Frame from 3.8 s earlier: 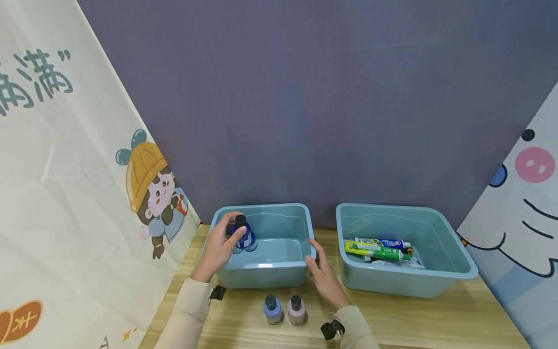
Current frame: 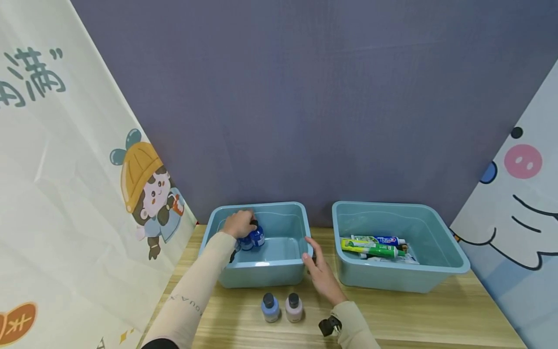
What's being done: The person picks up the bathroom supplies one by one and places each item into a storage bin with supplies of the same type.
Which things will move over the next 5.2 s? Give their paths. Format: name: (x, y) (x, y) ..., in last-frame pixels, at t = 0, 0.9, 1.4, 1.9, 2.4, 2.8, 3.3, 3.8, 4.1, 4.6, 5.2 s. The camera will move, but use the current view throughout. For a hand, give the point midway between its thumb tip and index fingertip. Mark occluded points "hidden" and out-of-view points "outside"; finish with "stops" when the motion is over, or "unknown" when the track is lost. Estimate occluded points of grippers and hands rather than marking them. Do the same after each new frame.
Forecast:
dark blue bottle with black cap: (257, 235) (278, 254) stops
left hand: (257, 225) (252, 221) (255, 221) (256, 245) (265, 280) (282, 298) (278, 301) (277, 304) (275, 304) stops

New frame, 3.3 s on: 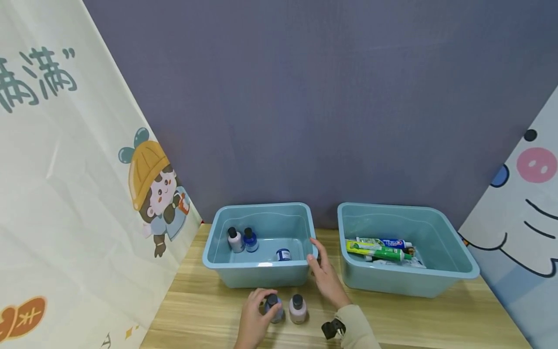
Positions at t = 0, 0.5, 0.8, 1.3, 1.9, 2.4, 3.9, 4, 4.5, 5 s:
light blue bottle with black cap: (274, 308) (275, 308) (273, 307) (272, 307) (271, 307) (268, 303) (263, 293) (263, 293) (263, 291) (261, 288)
left hand: (281, 302) (281, 305) (279, 304) (279, 304) (277, 302) (274, 298) (266, 285) (266, 286) (266, 285) (263, 281)

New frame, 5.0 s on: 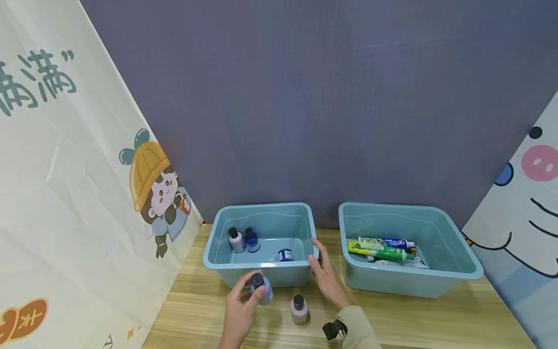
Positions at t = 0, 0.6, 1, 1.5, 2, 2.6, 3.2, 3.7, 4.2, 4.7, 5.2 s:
light blue bottle with black cap: (262, 289) (258, 279) (254, 272) (254, 260) (255, 250) (254, 239) (255, 232) (260, 226) stops
left hand: (264, 281) (259, 269) (255, 263) (254, 252) (256, 243) (258, 231) (259, 221) (265, 216) stops

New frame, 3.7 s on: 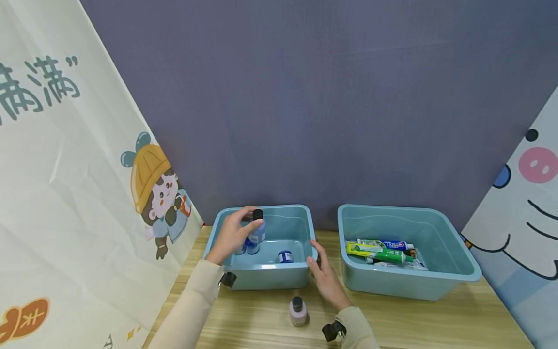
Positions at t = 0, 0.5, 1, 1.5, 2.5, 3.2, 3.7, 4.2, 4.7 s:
light blue bottle with black cap: (258, 227) (262, 225) (265, 226) (262, 226) hidden (266, 244) stops

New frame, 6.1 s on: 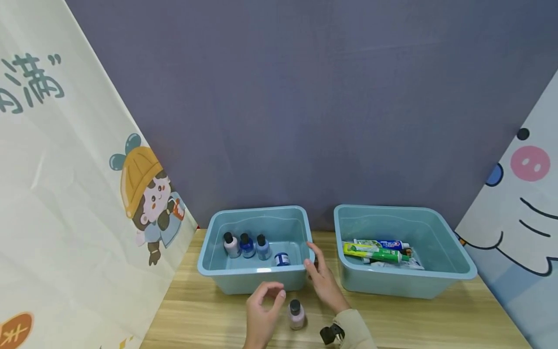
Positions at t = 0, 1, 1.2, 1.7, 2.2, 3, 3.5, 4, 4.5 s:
pale pink bottle with black cap: (296, 314) (296, 314) (296, 314) (296, 314) (296, 314) (296, 314) (293, 310) (290, 306) (286, 301)
left hand: (286, 292) (300, 306) (300, 308) (300, 308) (302, 311) (300, 311) (295, 304) (292, 299) (289, 296)

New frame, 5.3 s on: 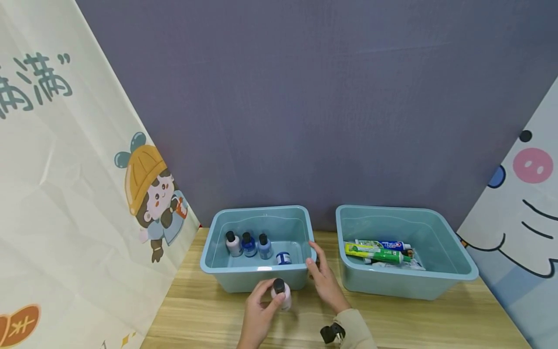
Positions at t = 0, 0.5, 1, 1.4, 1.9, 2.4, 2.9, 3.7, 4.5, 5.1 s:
pale pink bottle with black cap: (282, 295) (280, 293) (277, 289) (274, 285) (272, 280) (270, 273) (268, 267) (269, 259) (271, 249) (271, 244)
left hand: (285, 289) (283, 288) (280, 285) (277, 282) (274, 274) (271, 269) (270, 263) (271, 254) (275, 244) (275, 239)

